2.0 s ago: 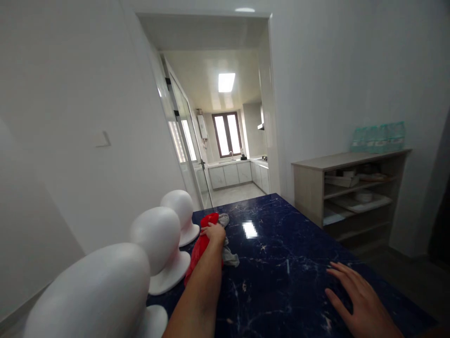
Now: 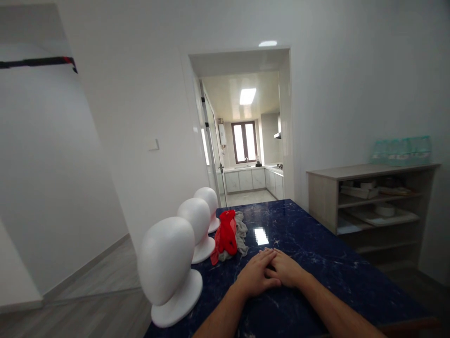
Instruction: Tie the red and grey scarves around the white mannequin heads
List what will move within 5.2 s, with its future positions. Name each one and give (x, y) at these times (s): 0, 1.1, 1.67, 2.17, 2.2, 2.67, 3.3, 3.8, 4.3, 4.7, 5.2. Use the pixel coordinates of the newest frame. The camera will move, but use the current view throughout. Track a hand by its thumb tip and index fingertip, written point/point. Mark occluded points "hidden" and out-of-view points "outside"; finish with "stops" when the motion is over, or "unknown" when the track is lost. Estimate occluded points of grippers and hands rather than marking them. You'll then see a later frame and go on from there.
white mannequin head: (169, 268) (169, 268) (169, 268) (169, 268) (169, 268) (169, 268) (169, 268) (169, 268) (169, 267) (173, 267) (264, 223)
left hand: (282, 292)/(277, 253) (254, 258)/(260, 249) (256, 257)/(260, 254) (256, 259)/(260, 257) (255, 259)/(260, 257) (255, 259)/(259, 256) (255, 260)/(259, 259) (257, 303)/(258, 296) (175, 301)/(157, 288) (183, 292)/(171, 276) (268, 245)/(251, 228)
right hand: (263, 274)/(255, 257) (263, 275)/(256, 253) (263, 275)/(256, 256) (263, 273)/(256, 255) (263, 273)/(256, 254) (263, 273)/(256, 255) (263, 273)/(256, 254) (270, 260)/(264, 251) (272, 255)/(268, 251) (275, 251)/(271, 249) (278, 243)/(272, 235)

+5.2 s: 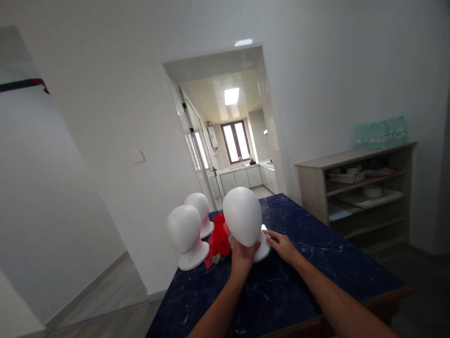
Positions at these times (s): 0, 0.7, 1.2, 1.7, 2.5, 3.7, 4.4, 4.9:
white mannequin head: (244, 222) (255, 225) stops
bright red scarf: (220, 236) (220, 236) (220, 236) (219, 230) (251, 234) (290, 184) (287, 256) (270, 257)
left hand: (257, 242)/(240, 227) (264, 250)/(252, 233) (227, 254)/(227, 250) (213, 215)/(215, 217) (233, 197)/(258, 201) (209, 178)/(218, 177) (225, 247)/(234, 241) (270, 262)/(271, 257)
right hand: (267, 238)/(262, 231) (272, 240)/(266, 235) (279, 234)/(275, 231) (281, 234)/(277, 233) (247, 240)/(246, 207) (300, 192)/(293, 195) (276, 240)/(278, 246) (273, 252)/(273, 246)

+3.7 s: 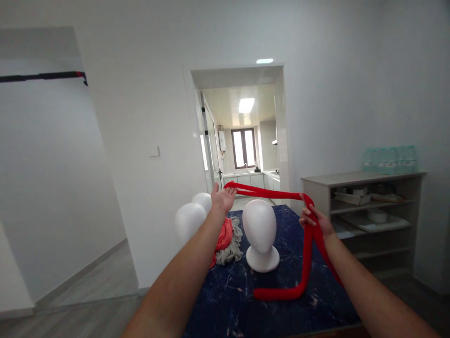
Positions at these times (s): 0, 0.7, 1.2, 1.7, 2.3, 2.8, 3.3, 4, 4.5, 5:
bright red scarf: (299, 197) (288, 266) (270, 266) (266, 267) (266, 271) (271, 271) (287, 274) (300, 262) (288, 258) (294, 255)
left hand: (223, 181)/(230, 180) (230, 249)/(238, 244) (271, 271)/(273, 266) (272, 271)/(267, 258) (263, 262)/(257, 258) stops
right hand: (308, 205)/(300, 207) (279, 250)/(280, 256) (275, 261)/(275, 256) (267, 270)/(264, 267) (280, 271)/(270, 268) (277, 283)/(272, 277) (307, 282)/(307, 284) (332, 274)/(321, 266) (325, 250)/(316, 238) (260, 248)/(271, 238)

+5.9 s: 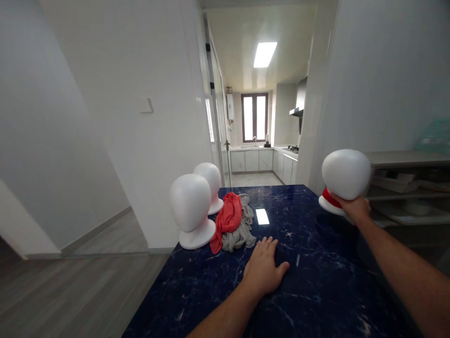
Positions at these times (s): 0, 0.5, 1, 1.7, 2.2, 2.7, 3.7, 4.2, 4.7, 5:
white mannequin head: (345, 180) (328, 182) (313, 183) stops
white mannequin head: (191, 209) (191, 209) (191, 209) (191, 209) (190, 210) (207, 209) (273, 232) stops
bright red scarf: (332, 199) (324, 201) (316, 202) stops
coral red scarf: (229, 216) (229, 216) (229, 216) (229, 216) (229, 216) (229, 216) (229, 216) (231, 210) (224, 196) (218, 195)
left hand: (289, 265)/(278, 240) (290, 264)/(277, 242) (287, 262)/(277, 242) (241, 255)/(235, 260) (199, 231)/(183, 219) (221, 234)/(208, 223) (239, 255)/(239, 238) (235, 228)/(232, 229) (221, 131)/(221, 141) (211, 91)/(220, 106)

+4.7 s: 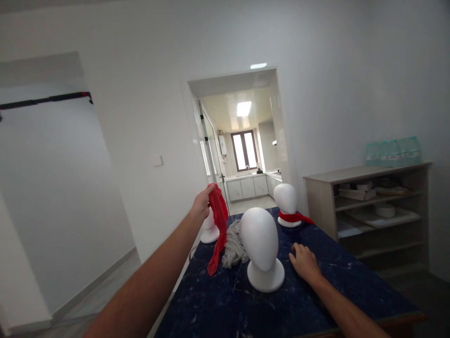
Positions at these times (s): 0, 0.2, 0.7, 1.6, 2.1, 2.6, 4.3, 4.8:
coral red scarf: (220, 221) (213, 219) (248, 221) (295, 219) (272, 203) (288, 255) (267, 289) (264, 282)
left hand: (214, 181)/(215, 185) (207, 169)/(212, 173) (241, 144)/(259, 155) (224, 153)/(233, 159) (218, 191)/(221, 198) (215, 246)/(224, 238) (269, 282)/(269, 275) (265, 281)/(266, 277)
right hand: (292, 253)/(293, 252) (305, 235)/(306, 235) (237, 233)/(255, 193) (299, 223)/(289, 223) (286, 205)/(286, 202) (290, 249)/(289, 246) (269, 268)/(267, 271) (260, 279)/(260, 273)

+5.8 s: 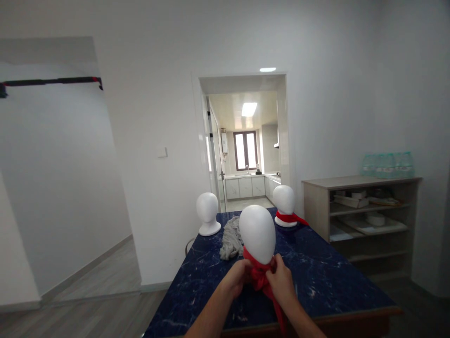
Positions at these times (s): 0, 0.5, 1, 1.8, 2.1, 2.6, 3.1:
coral red scarf: (259, 274) (257, 273) (259, 270) (268, 273) (272, 274) (278, 267) (276, 258)
left hand: (257, 268)/(260, 268) (259, 271)/(260, 263) (262, 274)/(261, 265) (253, 288)/(248, 249) (259, 288)/(247, 242) (256, 287)/(251, 246) (256, 281)/(253, 252)
right hand: (269, 271)/(267, 263) (270, 273)/(263, 269) (270, 283)/(263, 279) (284, 269)/(288, 273) (289, 275)/(292, 277) (309, 255)/(314, 259) (296, 256)/(290, 243)

